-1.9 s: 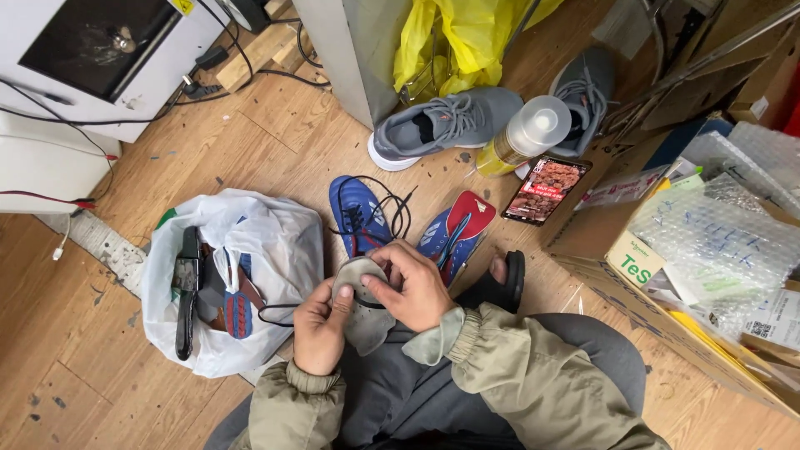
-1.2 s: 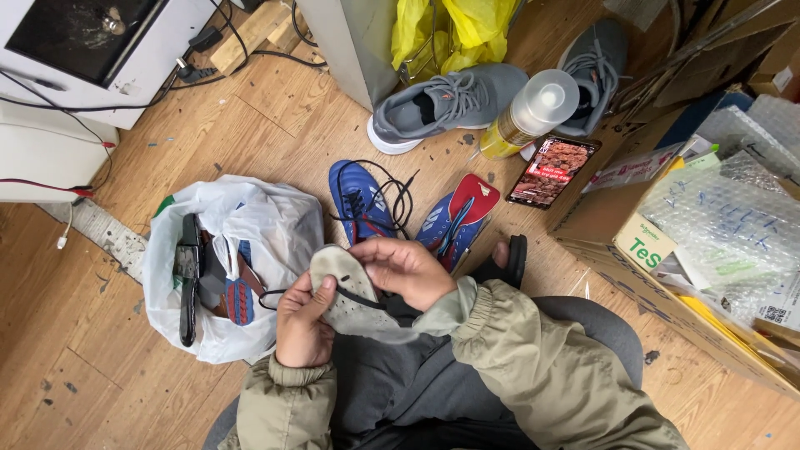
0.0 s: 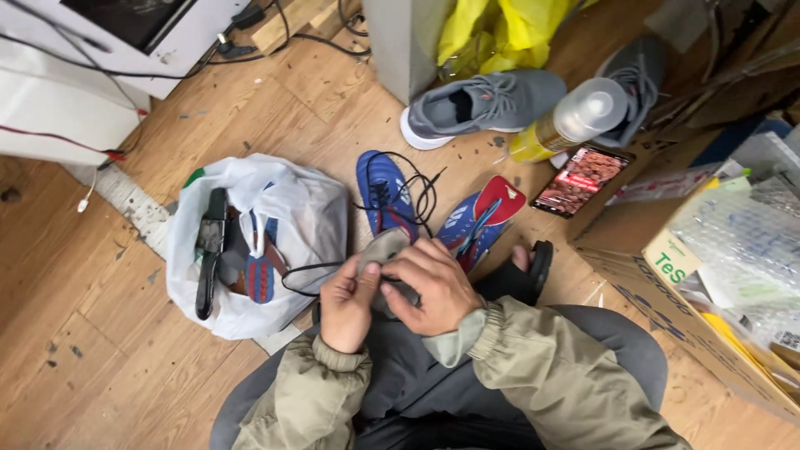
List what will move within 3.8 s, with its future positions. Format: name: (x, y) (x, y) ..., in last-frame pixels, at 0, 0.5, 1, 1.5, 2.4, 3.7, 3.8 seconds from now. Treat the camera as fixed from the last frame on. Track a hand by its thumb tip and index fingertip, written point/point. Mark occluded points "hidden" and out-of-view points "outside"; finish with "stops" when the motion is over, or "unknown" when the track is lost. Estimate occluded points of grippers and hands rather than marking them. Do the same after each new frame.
grey perforated shoe tongue: (385, 265) (369, 262) (370, 257) (381, 254) (96, 296) (270, 257) (268, 254)
black shoelace: (319, 267) (376, 258) (382, 256) (381, 262) (252, 313) (293, 317) (293, 319)
left hand: (370, 267)/(377, 252) (339, 253)/(341, 241) (341, 253)/(345, 243) (362, 256)/(363, 243) (48, 356)/(44, 328) (236, 241)/(241, 239) (234, 234)/(239, 235)
right hand: (380, 286)/(379, 277) (518, 198)/(556, 195) (505, 195)/(524, 189) (389, 267)/(394, 261) (424, 296)/(403, 265) outside outside

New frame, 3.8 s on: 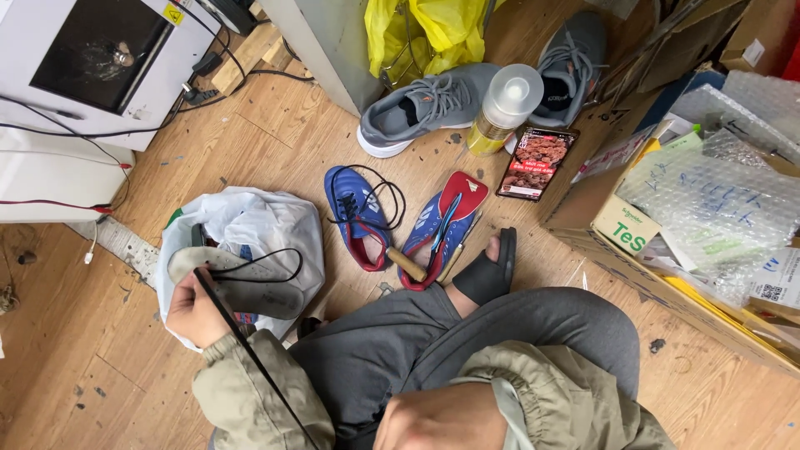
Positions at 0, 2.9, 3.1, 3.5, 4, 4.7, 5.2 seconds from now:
grey perforated shoe tongue: (238, 284) (302, 253) (369, 274) (366, 269) (375, 263) (363, 267) (374, 319)
black shoelace: (244, 344) (513, 311) (424, 286) (366, 271) (371, 282) (381, 315) (388, 340)
left hand: (200, 271)/(206, 271) (298, 263)/(259, 245) (356, 274)/(351, 258) (356, 282)/(354, 257) (364, 288)/(370, 261) (352, 292)/(355, 265) (353, 313)/(365, 300)

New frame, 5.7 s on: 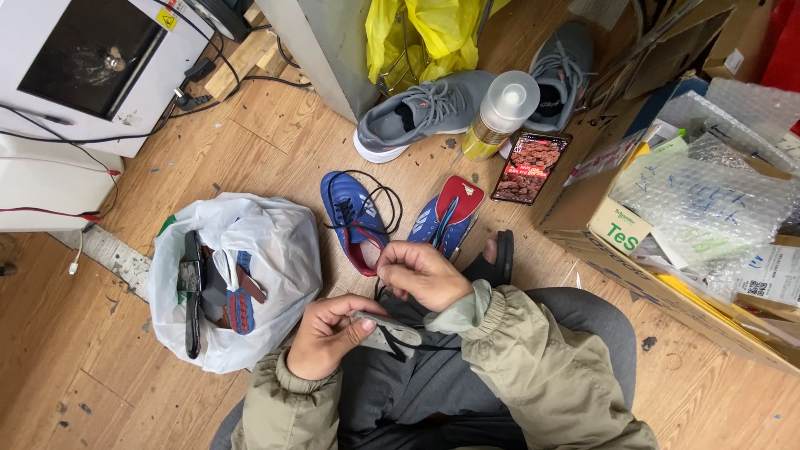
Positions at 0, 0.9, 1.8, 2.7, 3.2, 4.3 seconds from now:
grey perforated shoe tongue: (389, 335) (361, 292) (385, 318) (392, 336) (396, 340) (371, 318)
black shoelace: (398, 341) (391, 341) (373, 270) (374, 282) (385, 286) (369, 327)
left hand: (372, 325)/(382, 318) (331, 280)/(332, 265) (361, 311)/(368, 295) (368, 324)/(376, 313) (368, 329)/(377, 316) (349, 305)/(350, 288)
right hand: (385, 276)/(382, 278) (381, 292)/(380, 294) (368, 284)/(364, 287) (374, 256)/(377, 262) (385, 238)/(377, 246) (406, 215)/(408, 197)

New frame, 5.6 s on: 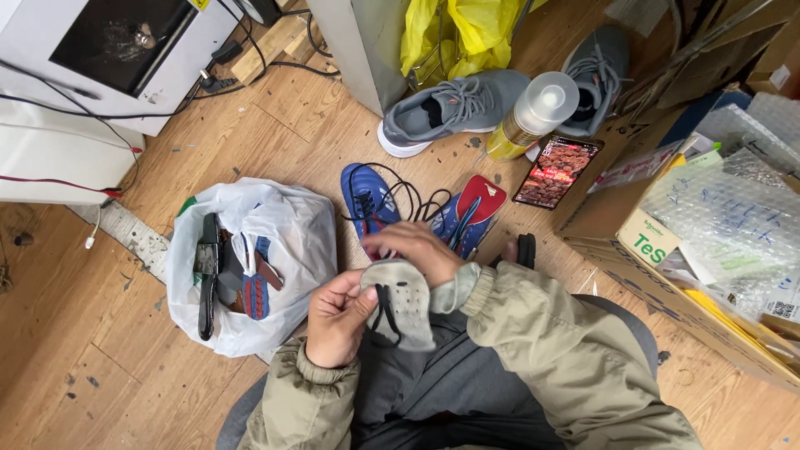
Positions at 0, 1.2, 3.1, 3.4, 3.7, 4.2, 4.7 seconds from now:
grey perforated shoe tongue: (400, 304) (406, 324) hidden (274, 362) (409, 277) (395, 290) (388, 297)
black shoelace: (386, 311) (383, 294) (298, 321) (357, 289) (391, 231) (395, 240) (408, 225)
left hand: (375, 291)/(380, 274) (382, 313)/(386, 292) unknown
right hand: (385, 264)/(363, 238) (394, 260)/(377, 246) (427, 223)/(414, 203) (406, 203)/(395, 222) (412, 217)/(407, 193) (397, 244)/(387, 227) (399, 252)/(388, 228)

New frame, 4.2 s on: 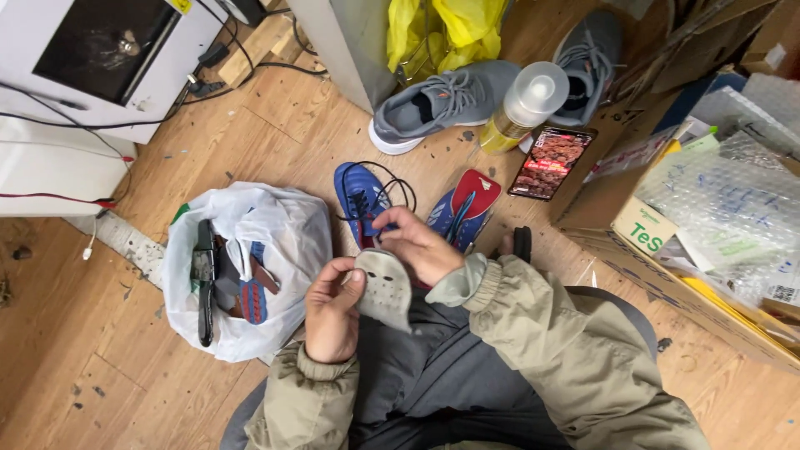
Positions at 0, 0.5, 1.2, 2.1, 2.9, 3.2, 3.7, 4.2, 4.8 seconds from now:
black shoelace: (381, 238) (392, 222) (390, 254) (394, 256) (395, 257) (394, 255) (396, 255) (399, 256) (388, 231)
left hand: (358, 270)/(357, 264) (350, 269)/(352, 265) (342, 270)/(345, 262) (345, 270)/(348, 261) (348, 270)/(350, 263) (347, 270)/(350, 263) (350, 273)/(351, 258) (356, 274)/(359, 260) (363, 267)/(365, 261)
right hand: (383, 242)/(372, 225) (383, 251)/(371, 226) (440, 197)/(443, 178) (541, 169)/(571, 155) (512, 170)/(539, 171) (526, 175)/(567, 167) (527, 172)/(562, 159) (494, 183)/(508, 171) (512, 158)/(586, 156)

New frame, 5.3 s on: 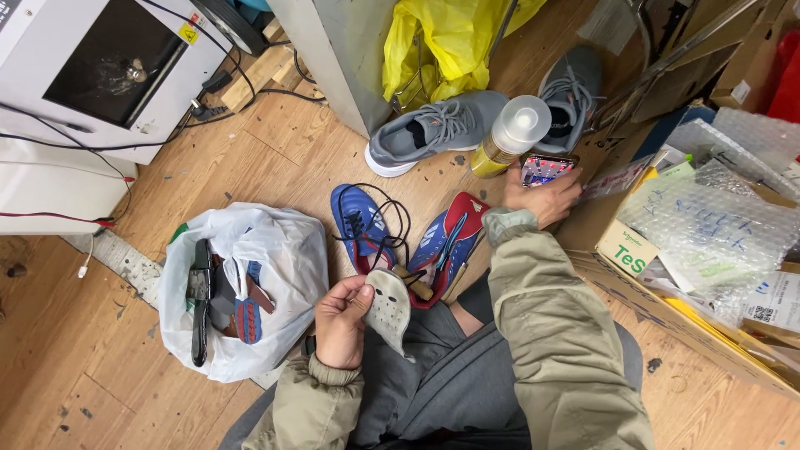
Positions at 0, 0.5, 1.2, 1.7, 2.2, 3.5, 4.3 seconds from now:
grey perforated shoe tongue: (389, 309) (390, 311) (381, 332) (368, 329) (363, 325) (370, 299) (380, 362)
black shoelace: (390, 251) (382, 254) (379, 292) (366, 284) (368, 276) (414, 226) (363, 279)
smartphone: (546, 174) (545, 173) (527, 192) stops
left hand: (366, 287)/(368, 281) (370, 288)/(369, 281) (361, 304)/(364, 297) (345, 298)/(350, 295) (338, 297)/(343, 290) (342, 303)/(334, 282) (374, 320)/(378, 300)
right hand: (517, 172)/(578, 169) (521, 173)/(576, 168) (375, 307)/(363, 296) unknown

